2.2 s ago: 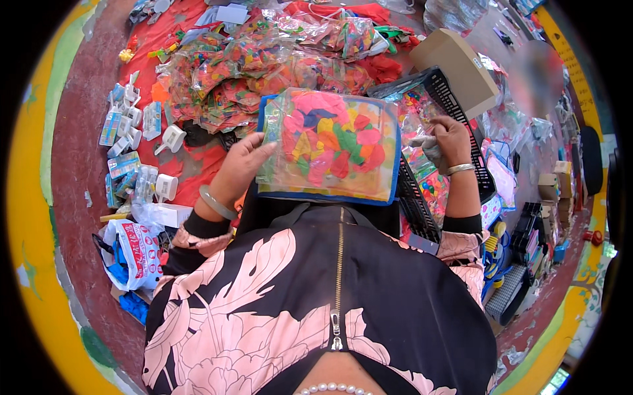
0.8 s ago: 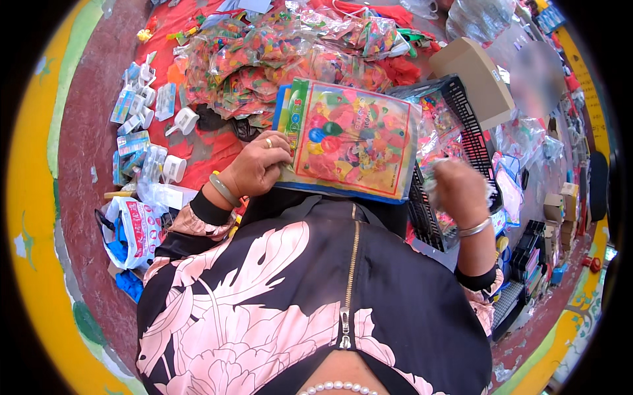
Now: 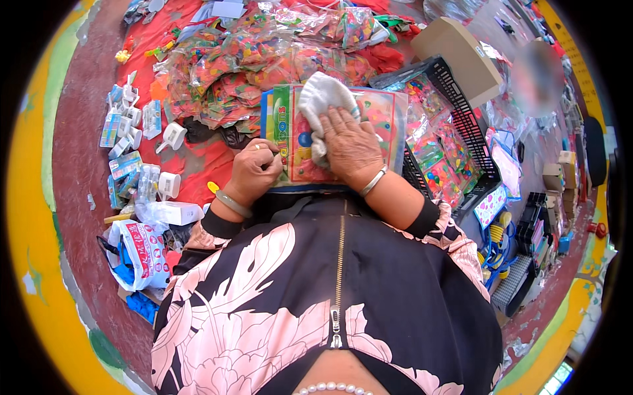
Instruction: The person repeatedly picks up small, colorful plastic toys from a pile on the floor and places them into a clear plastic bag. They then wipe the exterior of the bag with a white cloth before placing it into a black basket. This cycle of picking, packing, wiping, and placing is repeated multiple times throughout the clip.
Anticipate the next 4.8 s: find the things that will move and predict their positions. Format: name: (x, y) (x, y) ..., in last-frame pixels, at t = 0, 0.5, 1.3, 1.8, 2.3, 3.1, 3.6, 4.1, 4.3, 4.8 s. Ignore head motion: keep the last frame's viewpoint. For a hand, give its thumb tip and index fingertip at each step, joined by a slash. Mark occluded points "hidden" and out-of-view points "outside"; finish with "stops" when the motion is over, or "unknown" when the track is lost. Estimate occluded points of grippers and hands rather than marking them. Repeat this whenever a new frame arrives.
clear bag of colorful balloons: (338, 136) (337, 138) (344, 135) (476, 119) (435, 128) hidden hidden hidden hidden hidden
white wiping cloth: (324, 107) (411, 129) (423, 184) (520, 171) (460, 112) (443, 113) (335, 112) (352, 111) stops
left hand: (279, 156)/(267, 168) (276, 154)/(264, 167) (272, 154)/(265, 166) (269, 151)/(261, 165) (265, 150)/(258, 163) (279, 149)/(269, 162) (229, 126)/(236, 135) (243, 136)/(245, 138) (256, 133)/(253, 134) (248, 135)/(244, 131)
right hand: (327, 141)/(323, 118) (418, 137)/(416, 122) (407, 150)/(413, 158) (522, 131)/(516, 127) (465, 94)/(460, 93) (454, 91)/(446, 91) (353, 135)/(347, 126) (367, 126)/(362, 119) stops

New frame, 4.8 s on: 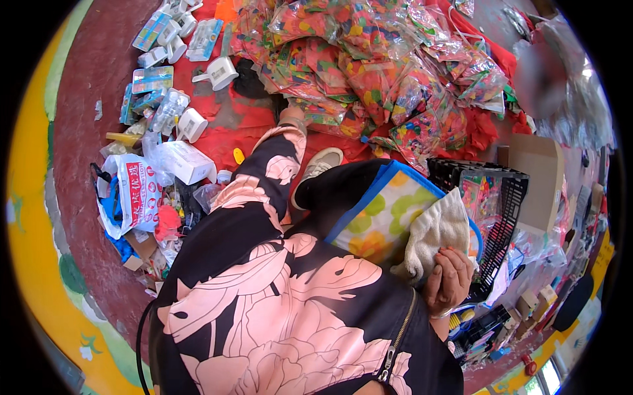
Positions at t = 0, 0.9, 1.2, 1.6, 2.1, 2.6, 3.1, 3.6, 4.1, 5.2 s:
clear bag of colorful balloons: (324, 107) (228, 137) (222, 145) (236, 173) (159, 220) outside outside (427, 341) (409, 263) (416, 268)
white wiping cloth: (436, 233) (433, 260) (436, 266) (435, 267) (427, 307) outside outside (456, 369) (473, 375) (463, 277)
left hand: (299, 110)/(297, 102) (222, 112)/(209, 108) (215, 111)/(209, 108) (208, 112)/(209, 107) (136, 94)/(153, 76) unknown
right hand: (441, 265)/(441, 255) (443, 267)/(443, 262) (444, 269)/(444, 264) (442, 268)/(443, 263) (454, 284)/(462, 275) (444, 344)/(521, 284) (480, 318)/(484, 308) (509, 306)/(503, 301) (531, 321)/(531, 309) (472, 257)/(476, 248)

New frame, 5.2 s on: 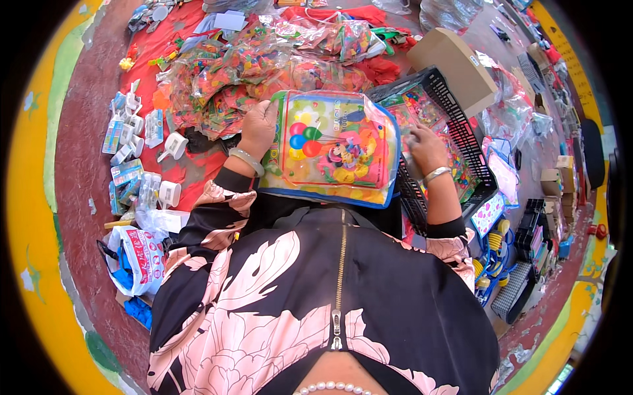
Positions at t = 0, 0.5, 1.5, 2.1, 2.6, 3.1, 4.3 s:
clear bag of colorful balloons: (333, 141) (331, 141) (333, 151) (336, 150) (339, 151) (335, 155) (329, 155)
white wiping cloth: (408, 146) (432, 130) (421, 129) (333, 125) (423, 155) (415, 158) (405, 146)
left hand: (276, 102)/(275, 111) (276, 102)/(277, 108) (260, 153)/(272, 145) (293, 152)/(291, 122) (292, 151)/(288, 122) (297, 116)/(294, 106) (294, 126)/(291, 118)
right hand: (413, 136)/(412, 130) (379, 113)/(386, 115) (425, 136)/(423, 120) (331, 161)/(325, 136) (423, 155)/(422, 145) (399, 127)/(405, 124) (382, 126)/(381, 120)

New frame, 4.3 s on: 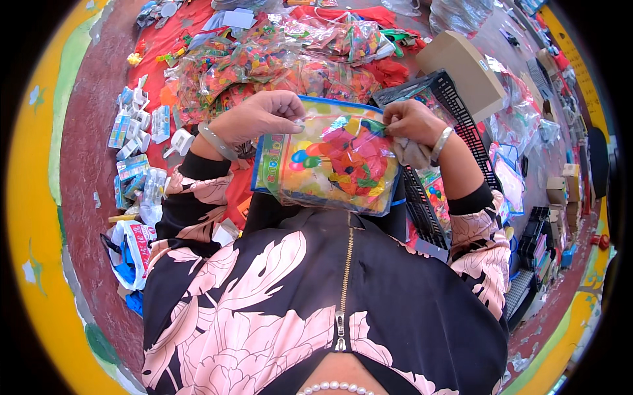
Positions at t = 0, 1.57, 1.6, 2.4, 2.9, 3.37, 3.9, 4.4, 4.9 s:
clear bag of colorful balloons: (334, 158) (326, 154) (326, 154) (357, 130) (459, 122) (453, 141) (429, 163) hidden hidden
white wiping cloth: (411, 152) (413, 182) (412, 183) (428, 171) (506, 157) (471, 147) (455, 161) (456, 116) (360, 125)
left hand: (299, 128)/(296, 120) (287, 99)/(286, 100) (287, 98)/(286, 100) (288, 91)/(294, 96) (301, 98)/(306, 99) (289, 103)/(296, 102) (291, 104)/(297, 102) (302, 103)/(308, 101) (244, 105)/(256, 113)
right hand: (390, 130)/(388, 124) (388, 150)/(381, 148) (385, 152)/(380, 150) (425, 119)/(421, 119) (507, 104)/(500, 102) (476, 115)/(472, 116) (466, 144)/(467, 147) (474, 86)/(458, 90) (358, 163)/(352, 142)

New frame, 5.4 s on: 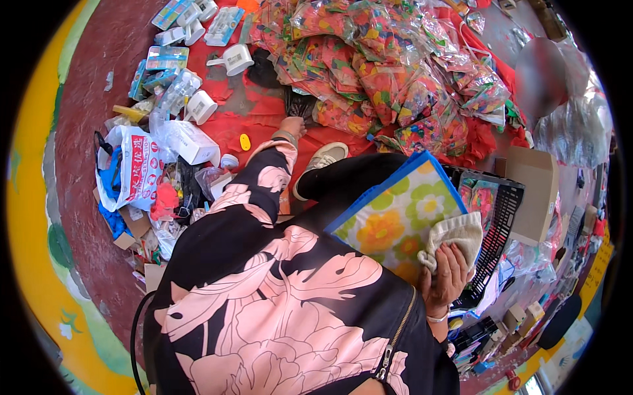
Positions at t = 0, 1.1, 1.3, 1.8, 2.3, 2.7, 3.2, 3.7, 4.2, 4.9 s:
clear bag of colorful balloons: (341, 115) (320, 117) (289, 118) (236, 98) (227, 101) (215, 62) (475, 241) (490, 250) (458, 212) (413, 235)
white wiping cloth: (454, 239) (459, 245) (459, 246) (452, 235) (451, 239) (448, 238) (460, 265) (413, 311) (428, 303) (452, 334)
left hand: (300, 116)/(303, 119) (293, 112)/(294, 112) (270, 116)/(271, 119) (227, 99)/(224, 110) (202, 95)/(202, 98) (189, 42)/(207, 39) (476, 286)/(533, 184) (529, 269)/(546, 239) (439, 166)/(483, 150) (379, 197)/(390, 196)
right hand: (427, 265)/(439, 250) (431, 272)/(445, 257) (433, 270)/(447, 255) (430, 256)/(442, 243) (428, 259)/(439, 247) (422, 260)/(433, 243) (461, 272)/(479, 260) (454, 290)/(426, 276) (460, 276)/(451, 272) (473, 322)/(471, 313)

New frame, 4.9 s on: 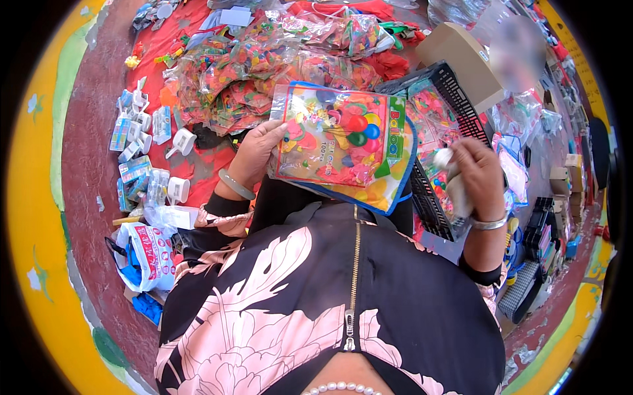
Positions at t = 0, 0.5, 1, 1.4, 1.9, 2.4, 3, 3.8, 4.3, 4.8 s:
clear bag of colorful balloons: (336, 135) (342, 134) (335, 136) (336, 134) (340, 124) (340, 121) (343, 136) (337, 141) stops
white wiping cloth: (451, 180) (300, 113) (382, 110) (441, 143) (436, 131) (446, 137) (294, 105) (413, 134) (426, 161) (420, 159)
left hand: (282, 125)/(295, 123) (275, 127)/(287, 124) (277, 126)/(288, 128) (281, 120)/(287, 123) (272, 90)/(278, 89) (266, 127)/(274, 126) (283, 130)/(287, 125) (280, 130)/(284, 133) stops
right hand: (452, 148)/(447, 148) (291, 156)/(286, 129) (367, 151)/(366, 123) (431, 113)/(438, 109) (421, 96)/(419, 97) (436, 175)/(431, 171) (294, 142)/(292, 118) (417, 146)/(415, 132) (420, 129)/(413, 123) (406, 127)/(407, 117)

